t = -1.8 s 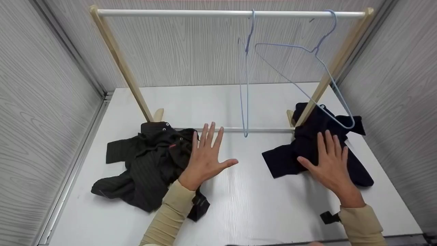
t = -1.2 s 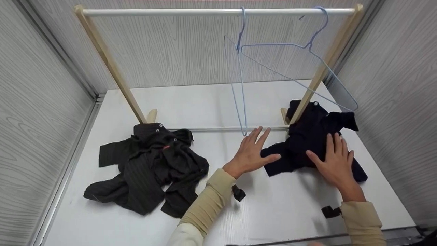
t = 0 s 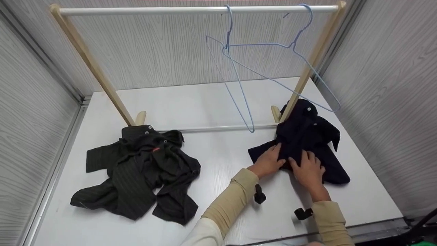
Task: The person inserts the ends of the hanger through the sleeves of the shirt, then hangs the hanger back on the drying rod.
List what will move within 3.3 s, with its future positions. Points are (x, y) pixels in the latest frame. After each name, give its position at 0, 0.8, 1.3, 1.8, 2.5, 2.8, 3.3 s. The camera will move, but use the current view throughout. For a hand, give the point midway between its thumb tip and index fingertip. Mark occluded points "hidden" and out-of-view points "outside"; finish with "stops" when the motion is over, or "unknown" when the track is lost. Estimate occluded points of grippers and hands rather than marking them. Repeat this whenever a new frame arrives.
navy blue shirt: (305, 142) (293, 148) (279, 151) (266, 153) (258, 151) (253, 147) (255, 143)
left hand: (279, 148) (264, 156) (250, 160) (208, 172) (192, 164) (193, 155) (192, 153)
right hand: (294, 150) (277, 160) (261, 165) (249, 166) (247, 166) (247, 163) (260, 152)

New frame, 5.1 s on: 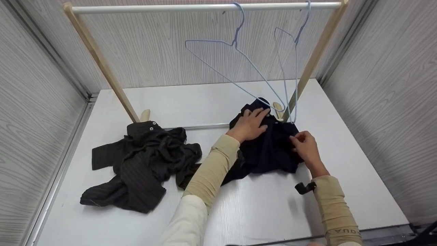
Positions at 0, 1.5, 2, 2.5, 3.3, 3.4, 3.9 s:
navy blue shirt: (265, 143) (261, 143) (259, 146) stops
left hand: (264, 113) (232, 113) (228, 116) (226, 124) (228, 127) stops
right hand: (290, 133) (292, 124) (288, 127) (286, 133) (292, 130) (297, 127) (310, 101)

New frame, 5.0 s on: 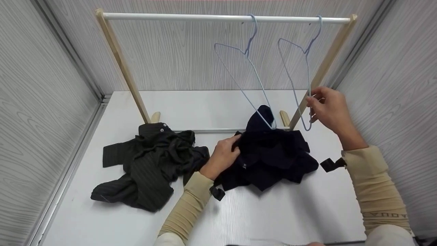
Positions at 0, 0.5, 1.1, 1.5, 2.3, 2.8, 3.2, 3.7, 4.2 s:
light blue wire hanger: (298, 72) (302, 67) (306, 69) (310, 79) (315, 100) (311, 118) (305, 126) (291, 133) (288, 137)
right hand: (303, 95) (306, 93) (315, 100) (325, 111) (345, 121) (355, 122) (348, 125) (330, 130) (322, 135)

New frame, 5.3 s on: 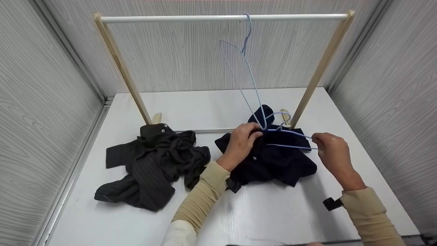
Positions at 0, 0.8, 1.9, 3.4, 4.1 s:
light blue wire hanger: (279, 137) (277, 136) (276, 136) (272, 140) (270, 141)
left hand: (259, 128) (266, 125) (271, 127) (266, 124) (262, 123)
right hand: (310, 136) (319, 133) (293, 142) (299, 146) (315, 141)

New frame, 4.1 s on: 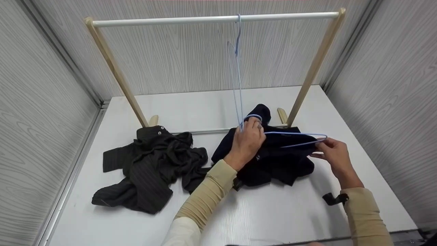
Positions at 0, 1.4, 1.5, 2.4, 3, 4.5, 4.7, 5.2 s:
light blue wire hanger: (266, 140) (264, 141) (264, 141) (266, 141) (270, 142) (295, 129) stops
left hand: (258, 123) (260, 127) (261, 127) (262, 130) (255, 131) (234, 132) (231, 131) (226, 127)
right hand: (311, 139) (309, 129) (307, 129) (269, 131) (269, 132) (297, 117) stops

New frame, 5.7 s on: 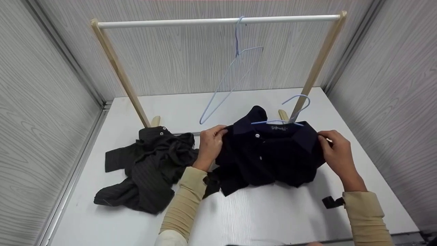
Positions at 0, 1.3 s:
navy blue shirt: (269, 152) (280, 149)
light blue wire hanger: (285, 128) (301, 121)
left hand: (226, 126) (181, 93)
right hand: (316, 131) (337, 122)

